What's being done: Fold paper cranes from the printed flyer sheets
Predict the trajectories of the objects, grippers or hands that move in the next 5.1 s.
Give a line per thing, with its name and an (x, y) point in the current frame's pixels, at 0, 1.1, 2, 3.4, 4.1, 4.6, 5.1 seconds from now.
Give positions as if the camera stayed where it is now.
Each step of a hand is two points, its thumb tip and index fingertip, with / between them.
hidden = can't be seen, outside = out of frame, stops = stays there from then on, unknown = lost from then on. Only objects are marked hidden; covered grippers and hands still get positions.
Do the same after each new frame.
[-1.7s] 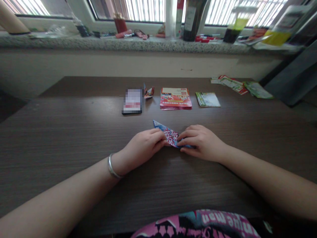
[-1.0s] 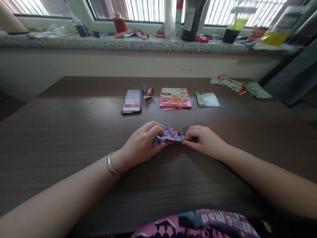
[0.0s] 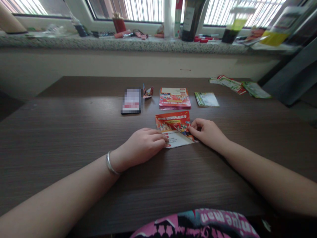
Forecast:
colorful square flyer sheet: (175, 130) (174, 133) (174, 135) (174, 139) (176, 147) (180, 154) (179, 152)
left hand: (166, 147)/(166, 146) (162, 145)/(166, 133) (161, 141)/(163, 136) (162, 147)/(168, 132) (162, 152)/(173, 140) (163, 148)/(172, 142) (163, 145)/(175, 133)
right hand: (188, 129)/(192, 132) (190, 138)/(178, 133) (188, 152)/(180, 139) (193, 144)/(187, 146) (190, 134)/(193, 139) (186, 137)/(187, 140) (185, 135)/(185, 136)

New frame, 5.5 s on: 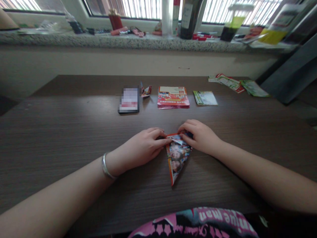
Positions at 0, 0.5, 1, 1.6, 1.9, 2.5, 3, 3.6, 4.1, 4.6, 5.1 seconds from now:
colorful square flyer sheet: (177, 153) (175, 151) (174, 152) (173, 152) (172, 152) (167, 153) (167, 154) (168, 154) (168, 155) (168, 156) (165, 153)
left hand: (163, 146)/(173, 141) (163, 147)/(170, 141) (160, 145)/(167, 140) (161, 148)/(170, 139) (161, 147)/(167, 140) (162, 142)/(155, 136) (164, 143)/(157, 137) (159, 140)/(159, 139) (159, 143)/(156, 138) (160, 142)/(157, 141) (160, 132)/(159, 135)
right hand: (182, 135)/(180, 135) (187, 149)/(178, 142) (184, 146)/(175, 142) (183, 145)/(172, 141) (182, 145)/(171, 140) (177, 149)/(165, 141) (177, 151)/(165, 143) (177, 151)/(167, 143) (178, 152)/(167, 144) stops

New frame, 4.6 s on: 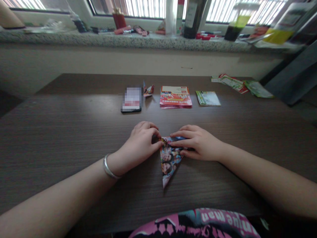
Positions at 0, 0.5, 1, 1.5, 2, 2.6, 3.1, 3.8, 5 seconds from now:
colorful square flyer sheet: (170, 156) (168, 153) (167, 146) stops
left hand: (162, 142)/(159, 140) (163, 131)/(162, 134) (167, 132)/(162, 122) (167, 133)/(165, 124) (168, 131)/(166, 128) (169, 132)/(167, 131) (167, 133)/(167, 127) (165, 129)/(164, 125) (165, 131)/(164, 130)
right hand: (180, 154)/(169, 145) (180, 155)/(168, 144) (181, 145)/(176, 129) (181, 134)/(181, 136) (182, 135)/(183, 137) (181, 136)/(184, 137) (181, 136)/(183, 138) stops

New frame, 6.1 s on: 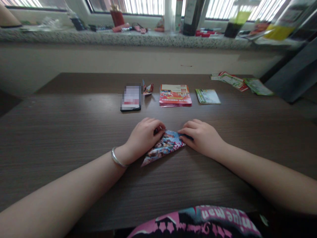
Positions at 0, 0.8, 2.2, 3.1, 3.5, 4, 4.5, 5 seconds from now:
colorful square flyer sheet: (166, 143) (165, 144) (173, 128) (173, 127) (173, 128) (172, 129) stops
left hand: (164, 131)/(163, 131) (163, 130)/(163, 128) (167, 139)/(171, 136) (167, 144)/(176, 138) (167, 144)/(175, 139) (165, 146)/(173, 140) stops
right hand: (181, 138)/(179, 135) (177, 153)/(169, 150) (181, 143)/(175, 141) (182, 141)/(176, 140) (185, 140)/(183, 140) (193, 138)/(194, 140) (200, 137)/(199, 139) (199, 130)/(203, 133)

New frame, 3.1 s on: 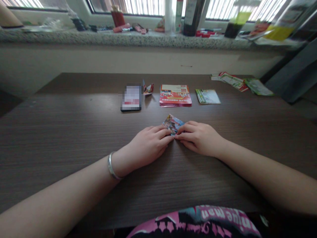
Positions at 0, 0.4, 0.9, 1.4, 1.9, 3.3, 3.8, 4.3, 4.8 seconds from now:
left hand: (167, 144)/(176, 138) (167, 144)/(175, 138) (165, 145)/(173, 140) (164, 146)/(172, 140) (164, 146)/(172, 140) (158, 142)/(166, 137) (149, 140)/(157, 140) (143, 137)/(152, 142) (154, 135)/(161, 132)
right hand: (182, 141)/(176, 139) (185, 139)/(183, 140) (193, 137)/(194, 140) (200, 136)/(199, 139) (199, 130)/(203, 133) (184, 139)/(178, 137) (185, 139)/(179, 137) stops

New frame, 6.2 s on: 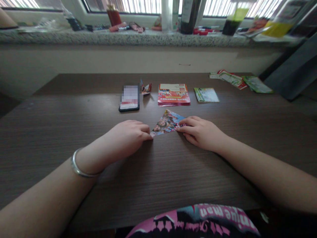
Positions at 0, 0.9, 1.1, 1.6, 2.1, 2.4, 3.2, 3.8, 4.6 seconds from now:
left hand: (143, 137)/(152, 141) (159, 141)/(168, 127) (162, 144)/(169, 131) (162, 144)/(170, 131) (160, 143)/(170, 132) (160, 143)/(170, 132) (157, 138)/(163, 130) (157, 138)/(163, 131) (152, 132)/(154, 128)
right hand: (184, 134)/(177, 131) (181, 136)/(176, 132) (178, 136)/(172, 133) (180, 137)/(170, 133) (189, 133)/(180, 136) (195, 132)/(185, 137) (205, 132)/(199, 141) (197, 134)/(190, 137) (196, 125)/(189, 125)

